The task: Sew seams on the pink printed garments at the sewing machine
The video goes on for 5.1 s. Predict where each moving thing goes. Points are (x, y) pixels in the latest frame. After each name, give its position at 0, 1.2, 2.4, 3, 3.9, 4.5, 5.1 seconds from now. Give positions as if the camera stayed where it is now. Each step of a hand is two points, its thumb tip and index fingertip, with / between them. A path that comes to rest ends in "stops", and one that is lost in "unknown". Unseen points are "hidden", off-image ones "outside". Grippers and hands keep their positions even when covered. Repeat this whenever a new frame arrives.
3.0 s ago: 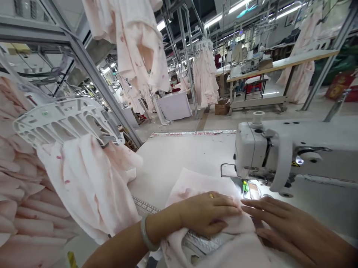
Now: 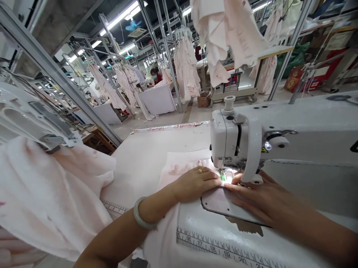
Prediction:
small pink printed fabric piece: (178, 190) (176, 189) (181, 218) (188, 220) (187, 207) (189, 204) (187, 198)
left hand: (213, 185)/(223, 186) (210, 178)/(218, 178) (220, 220)/(209, 208) (214, 200)/(224, 195) (212, 192)/(222, 188) (211, 189)/(221, 186) (216, 192)/(222, 191)

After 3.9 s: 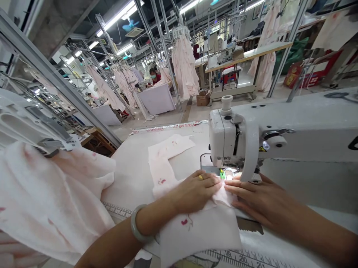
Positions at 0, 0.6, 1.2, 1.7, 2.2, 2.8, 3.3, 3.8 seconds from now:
small pink printed fabric piece: (187, 207) (189, 203) (187, 198) (188, 194) (188, 194) (189, 187) (189, 184) (159, 213)
left hand: (212, 191)/(222, 186) (211, 188)/(221, 185) (216, 191)/(222, 190) (213, 183)/(219, 185) (214, 188)/(220, 190) (206, 180)/(219, 178) (213, 174)/(215, 168) (164, 194)/(159, 203)
right hand: (234, 200)/(221, 191) (235, 197)/(225, 196) (244, 191)/(227, 192) (236, 190)/(226, 184) unknown

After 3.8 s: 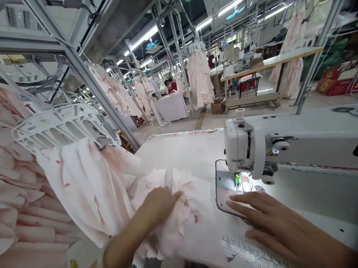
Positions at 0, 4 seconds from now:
large pink gathered garment: (92, 186) (171, 196)
left hand: (181, 192)/(176, 200) (198, 178)/(198, 179)

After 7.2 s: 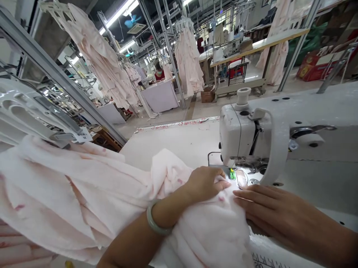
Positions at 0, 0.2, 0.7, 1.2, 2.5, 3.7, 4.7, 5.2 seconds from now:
left hand: (229, 185)/(225, 183) (230, 185)/(224, 183) (228, 184)/(222, 182) (225, 180)/(223, 182) (225, 214)/(226, 218) (239, 224)/(237, 201) (229, 197)/(233, 197) (233, 199)/(234, 206)
right hand: (249, 211)/(235, 203) (247, 208)/(233, 197) (246, 207)/(235, 202) (246, 207)/(235, 202) outside/(235, 264) (263, 229)/(249, 231) (254, 217)/(236, 199) unknown

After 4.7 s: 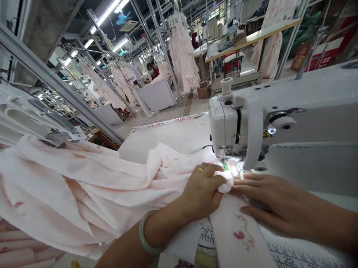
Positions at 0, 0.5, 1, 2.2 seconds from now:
left hand: (222, 187)/(226, 186) (226, 189)/(227, 194) (219, 182)/(226, 181) (230, 188)/(232, 186)

